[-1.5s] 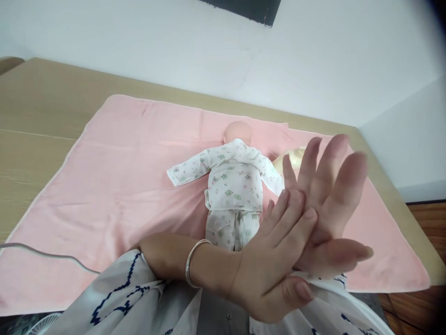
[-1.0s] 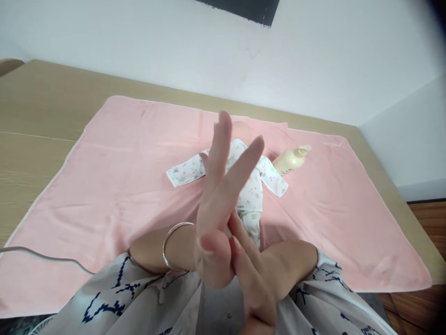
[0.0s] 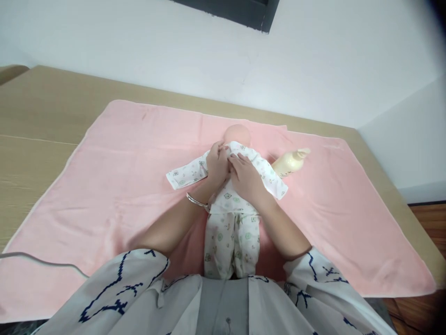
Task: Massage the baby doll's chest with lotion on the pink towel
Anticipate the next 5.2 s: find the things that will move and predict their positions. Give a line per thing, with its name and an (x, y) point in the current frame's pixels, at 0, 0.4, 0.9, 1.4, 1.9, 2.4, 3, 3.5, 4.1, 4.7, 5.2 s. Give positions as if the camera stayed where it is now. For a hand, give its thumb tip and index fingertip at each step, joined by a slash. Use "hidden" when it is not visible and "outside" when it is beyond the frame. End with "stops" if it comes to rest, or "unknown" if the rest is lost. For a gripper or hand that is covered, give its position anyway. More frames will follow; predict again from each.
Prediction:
left hand: (222, 148)/(226, 141) (223, 149)/(229, 147) (223, 149)/(229, 148) (222, 149)/(229, 149) (228, 157)/(232, 152) (233, 162)/(233, 151) (235, 162)/(234, 150) (235, 163)/(235, 151) (236, 166)/(236, 154) (237, 167)/(238, 155) (232, 160)/(233, 150)
right hand: (234, 168)/(226, 160) (234, 166)/(243, 151) (235, 171)/(237, 156) (233, 170)/(231, 157) (236, 161)/(246, 153) (241, 161)/(245, 150) (241, 161)/(239, 151) (241, 162)/(235, 153) (241, 161)/(238, 152) (242, 161)/(236, 155) (239, 162)/(238, 150)

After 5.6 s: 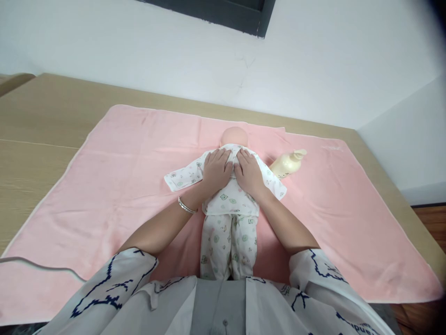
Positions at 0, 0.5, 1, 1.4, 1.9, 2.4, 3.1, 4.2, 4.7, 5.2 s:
right hand: (236, 165)/(236, 152) (236, 173)/(233, 161) (236, 167)/(235, 155) (238, 164)/(237, 151) (235, 168)/(236, 152) (235, 168)/(236, 152) (231, 173)/(232, 158) (234, 173)/(231, 162) (235, 166)/(234, 153) (233, 175)/(233, 161)

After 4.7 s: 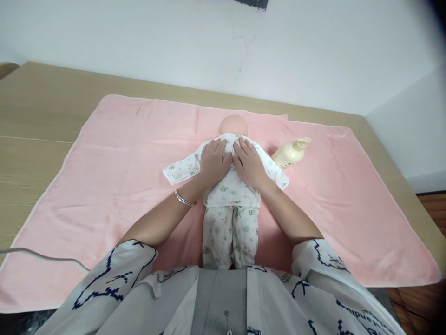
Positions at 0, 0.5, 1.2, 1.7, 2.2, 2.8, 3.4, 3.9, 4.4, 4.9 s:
left hand: (229, 153)/(226, 141) (228, 155)/(227, 142) (229, 154)/(225, 144) (229, 154)/(225, 142) (229, 156)/(225, 144) (226, 154)/(223, 141) (221, 156)/(218, 141) (228, 159)/(226, 145) (276, 132)/(279, 123) (275, 127)/(288, 129)
right hand: (235, 157)/(234, 144) (233, 166)/(233, 152) (237, 160)/(234, 151) (236, 161)/(235, 149) (238, 161)/(233, 152) (240, 155)/(238, 142) (235, 160)/(231, 146) (242, 158)/(235, 146) (301, 142)/(300, 128) (295, 144)/(289, 147)

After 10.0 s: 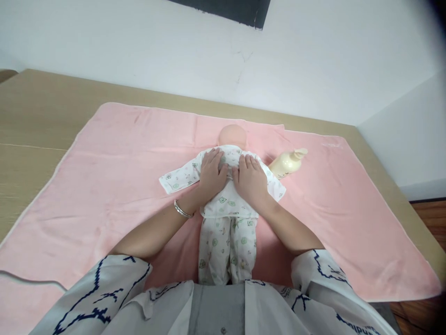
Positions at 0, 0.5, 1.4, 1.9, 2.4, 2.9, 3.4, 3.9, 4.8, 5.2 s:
left hand: (225, 163)/(224, 152) (233, 175)/(234, 158) (230, 169)/(227, 156) (229, 166)/(224, 155) (228, 162)/(223, 151) (228, 164)/(225, 152) (226, 166)/(226, 152) (225, 160)/(225, 150) (230, 168)/(229, 158) (229, 169)/(226, 158)
right hand: (234, 169)/(241, 156) (232, 162)/(235, 153) (237, 163)/(238, 152) (234, 165)/(235, 155) (235, 167)/(233, 160) (236, 162)/(237, 151) (231, 167)/(231, 155) (235, 172)/(234, 160) (238, 160)/(238, 151) (235, 167)/(234, 156)

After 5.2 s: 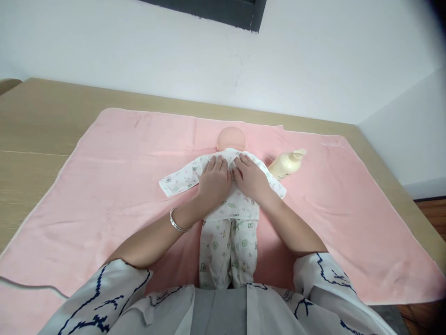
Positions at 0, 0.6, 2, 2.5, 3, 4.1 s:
right hand: (235, 169)/(233, 158) (234, 169)/(231, 157) (237, 167)/(233, 161) (236, 168)/(232, 166) stops

